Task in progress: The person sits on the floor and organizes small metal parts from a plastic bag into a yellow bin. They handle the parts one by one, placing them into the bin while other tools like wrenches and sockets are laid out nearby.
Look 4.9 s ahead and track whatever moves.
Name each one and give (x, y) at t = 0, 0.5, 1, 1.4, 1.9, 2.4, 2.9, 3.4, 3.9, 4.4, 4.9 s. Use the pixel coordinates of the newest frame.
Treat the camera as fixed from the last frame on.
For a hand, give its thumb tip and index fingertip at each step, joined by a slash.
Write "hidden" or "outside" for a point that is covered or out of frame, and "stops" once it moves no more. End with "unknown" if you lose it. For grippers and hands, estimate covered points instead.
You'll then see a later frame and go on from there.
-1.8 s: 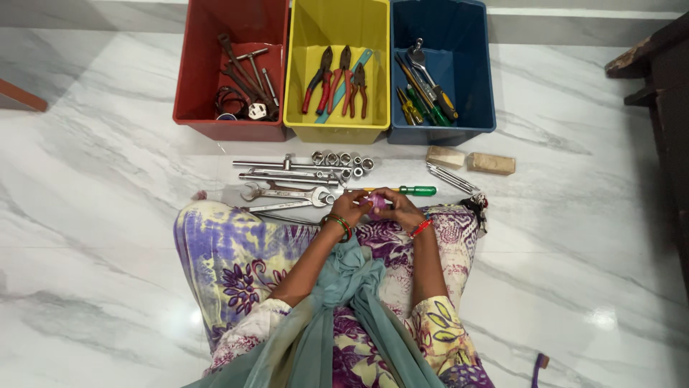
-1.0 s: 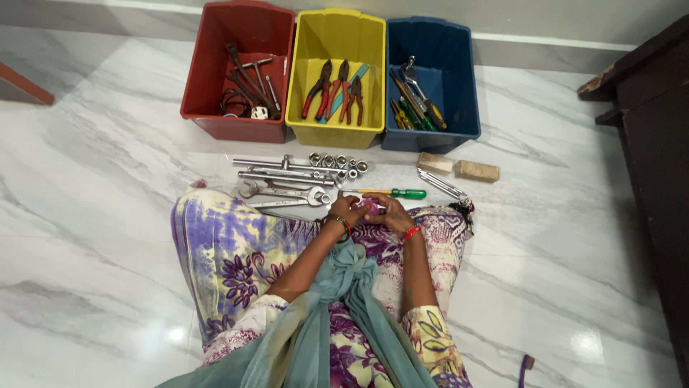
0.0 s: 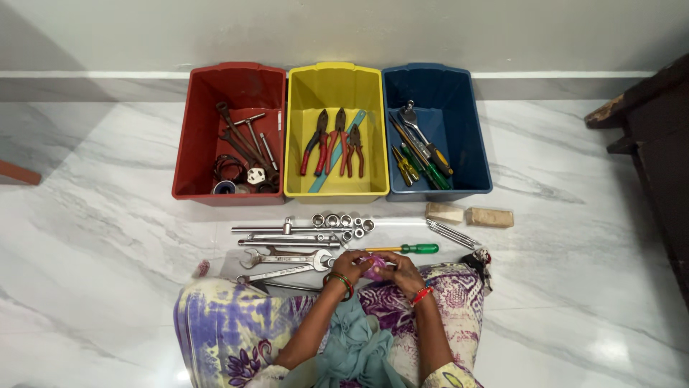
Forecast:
small pink plastic bag of parts: (376, 266) (373, 242) (372, 219) (364, 203) (360, 195) (359, 193) (357, 201) (355, 202) stops
left hand: (372, 262)/(370, 256) (370, 237)/(370, 232) (365, 216)/(366, 207) (361, 201)/(360, 191) (355, 194)/(356, 186) (352, 186)/(353, 182) (350, 200)/(349, 197) (355, 206)/(353, 205) (352, 207)/(350, 203) (355, 202)/(364, 196) (341, 275)/(351, 265)
right hand: (375, 270)/(372, 256) (374, 243)/(372, 231) (373, 221)/(372, 205) (367, 206)/(367, 191) (363, 196)/(362, 186) (365, 187)/(362, 182) (362, 195)/(366, 194) (368, 198)/(367, 196) (360, 200)/(358, 196) (370, 204)/(358, 189) (356, 270)/(349, 260)

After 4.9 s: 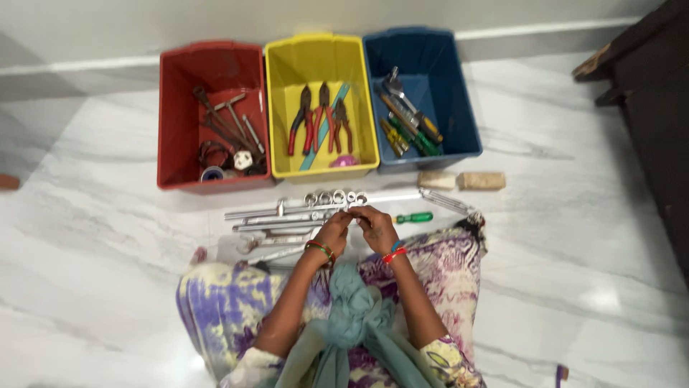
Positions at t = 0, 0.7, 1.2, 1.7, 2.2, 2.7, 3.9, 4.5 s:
left hand: (344, 228)/(353, 217) (346, 284)/(344, 284) (348, 296)/(351, 288) (340, 294)/(342, 288) (337, 264)/(333, 264) (333, 287)/(331, 285) (324, 311)/(319, 300) (325, 294)/(317, 290)
right hand: (359, 219)/(351, 209) (352, 266)/(352, 262) (354, 280)/(361, 279) (344, 280)/(352, 279) (337, 258)/(345, 261) (337, 255)/(347, 258) (317, 300)/(317, 296) (316, 300)/(320, 295)

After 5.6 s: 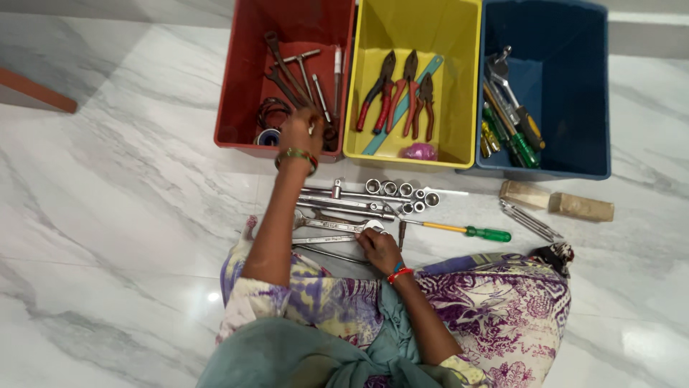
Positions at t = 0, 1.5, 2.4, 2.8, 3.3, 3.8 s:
long rusty ring wrench: (290, 78) (291, 73) (369, 227) (379, 232) stops
left hand: (319, 122)/(318, 117) (291, 97)/(297, 102) (344, 220)/(349, 213) (346, 208)/(348, 199) (337, 183)/(337, 173) (312, 158)/(304, 144)
right hand: (357, 235)/(362, 240) (364, 221)/(364, 226) (420, 234)/(426, 232) (349, 270)/(340, 261) (351, 253)/(341, 246) (336, 107)/(343, 99)

